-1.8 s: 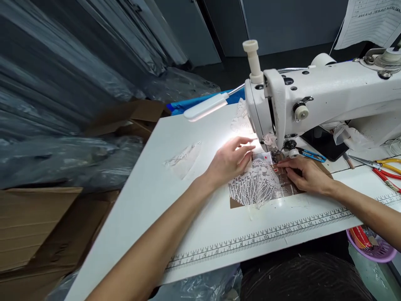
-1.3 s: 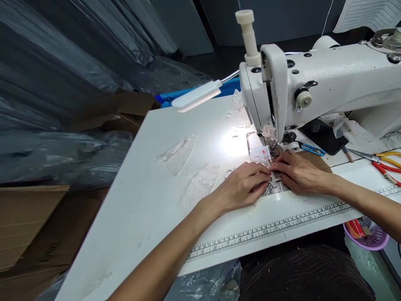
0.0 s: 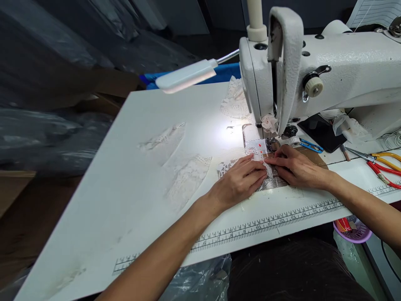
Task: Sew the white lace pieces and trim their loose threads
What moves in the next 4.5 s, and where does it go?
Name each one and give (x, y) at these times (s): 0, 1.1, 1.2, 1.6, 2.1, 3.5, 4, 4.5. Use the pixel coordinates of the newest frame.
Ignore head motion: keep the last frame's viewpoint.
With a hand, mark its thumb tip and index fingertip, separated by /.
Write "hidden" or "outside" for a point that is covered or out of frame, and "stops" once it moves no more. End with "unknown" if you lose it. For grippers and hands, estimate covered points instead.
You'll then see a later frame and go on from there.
white lace piece: (247, 166) (246, 165) (246, 165) (246, 165) (246, 165) (248, 159) stops
left hand: (264, 173)/(268, 175) (261, 169)/(263, 171) (261, 167)/(263, 167) (261, 170)/(263, 161) (263, 172)/(264, 159) (260, 161)/(267, 153) stops
right hand: (275, 168)/(261, 163) (278, 174)/(264, 174) (279, 174)/(264, 175) (279, 175)/(265, 174) (278, 175)/(265, 175) (278, 171)/(265, 167) stops

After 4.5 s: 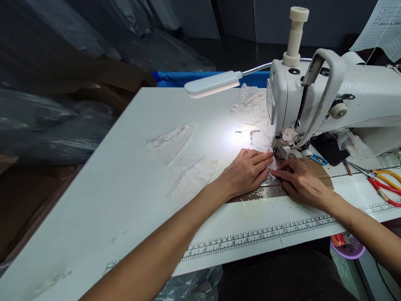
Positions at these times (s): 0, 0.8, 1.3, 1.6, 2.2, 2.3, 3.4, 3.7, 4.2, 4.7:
white lace piece: (256, 164) (257, 162) (257, 159) (258, 157) (258, 152) (258, 151) (259, 146) stops
left hand: (268, 168)/(275, 160) (269, 169)/(277, 162) (268, 169)/(277, 162) (267, 167)/(276, 161) (268, 163)/(275, 163) (269, 164)/(276, 161) (273, 163)/(275, 163) (273, 161)/(275, 163) (274, 161)/(273, 163) (272, 166)/(274, 167)
right hand: (283, 178)/(270, 175) (282, 177)/(270, 173) (282, 177)/(270, 174) (282, 177)/(269, 173) (284, 174)/(268, 165) (283, 173)/(268, 165) (288, 166)/(280, 161) (288, 166)/(279, 162) stops

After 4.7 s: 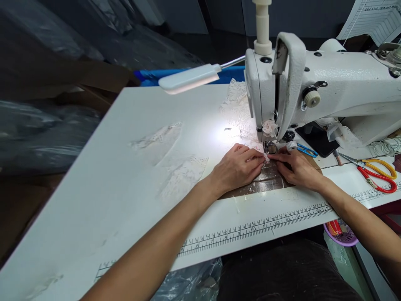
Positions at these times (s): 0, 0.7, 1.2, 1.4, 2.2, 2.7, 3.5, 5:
white lace piece: (247, 141) (246, 141) (246, 141) (245, 140) (240, 136) (240, 135) (238, 138) (242, 162)
left hand: (261, 161)/(265, 162) (261, 161)/(263, 165) (261, 161)/(263, 164) (260, 161)/(263, 163) (261, 162)/(261, 154) (260, 161)/(262, 150) (259, 160)/(255, 148) (247, 146)/(245, 149)
right hand: (278, 162)/(266, 157) (276, 163)/(263, 160) (275, 166)/(263, 161) (275, 165)/(262, 160) (276, 153)/(275, 157) (281, 151)/(280, 158) (282, 156)/(277, 159) (278, 160)/(270, 160)

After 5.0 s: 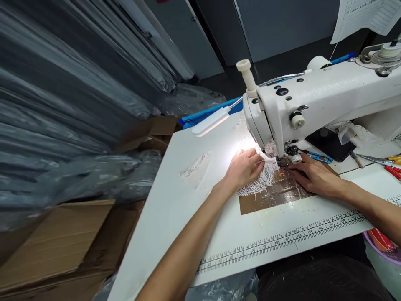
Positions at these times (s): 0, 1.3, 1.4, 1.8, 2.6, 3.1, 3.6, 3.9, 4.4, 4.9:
white lace piece: (258, 177) (251, 153) stops
white lace piece: hidden hidden hidden (216, 192) (262, 198) (273, 215) (272, 195) (270, 196) (268, 198) (260, 199)
right hand: (291, 171)/(284, 171) (291, 171)/(285, 171) (291, 171)/(286, 172) (292, 175)/(288, 174) (291, 174)/(285, 175) (280, 205)/(265, 194) (293, 168)/(286, 166) (292, 171)/(286, 170) (284, 188)/(282, 189) (274, 188)/(278, 187)

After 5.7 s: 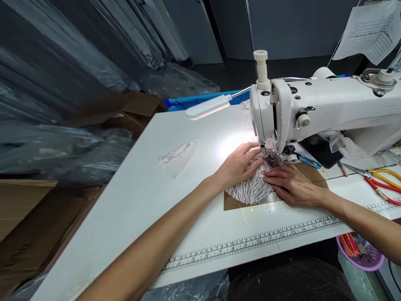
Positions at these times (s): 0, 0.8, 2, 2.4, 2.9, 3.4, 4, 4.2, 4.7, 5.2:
white lace piece: (252, 185) (252, 178) (252, 178) (252, 178) (253, 183) (251, 180) (253, 180) (254, 178) (254, 176) (253, 174)
left hand: (263, 161)/(264, 161) (264, 182)/(266, 184) (266, 187)/(271, 188) (266, 186)/(271, 188) (256, 171)/(257, 170) (252, 156)/(247, 161) (265, 178)/(267, 170) (267, 181)/(268, 172) (270, 179)/(268, 166) (264, 174)/(269, 165)
right hand: (273, 187)/(260, 182) (281, 191)/(268, 193) (285, 173)/(273, 171) (284, 181)/(270, 178) (282, 187)/(267, 186) (281, 187)/(267, 186) (281, 187)/(267, 187) (280, 187)/(266, 186) (281, 184)/(266, 182) (280, 183)/(266, 181)

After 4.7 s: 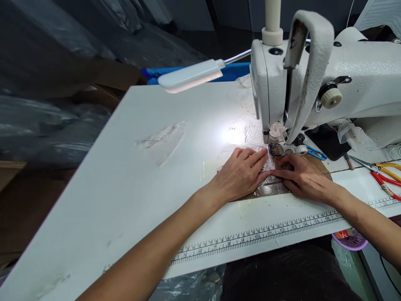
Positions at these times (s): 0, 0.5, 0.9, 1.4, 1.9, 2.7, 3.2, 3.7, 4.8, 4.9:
white lace piece: (253, 166) (252, 165) (252, 164) (252, 163) (253, 162) (251, 158) (248, 150) (247, 146) stops
left hand: (270, 171)/(269, 156) (264, 165)/(270, 155) (264, 166)/(270, 157) (265, 167)/(272, 157) (266, 166)/(271, 158) (269, 167)/(271, 162) (265, 162)/(271, 156) (268, 157)/(269, 150) (269, 162)/(270, 163) (269, 163)/(270, 165)
right hand: (283, 177)/(266, 174) (282, 176)/(266, 172) (281, 176)/(267, 172) (282, 175)/(267, 172) (282, 174)/(266, 172) (281, 174)/(267, 173) (280, 171)/(266, 164) (281, 164)/(271, 159) (280, 173)/(269, 165) (281, 173)/(269, 167)

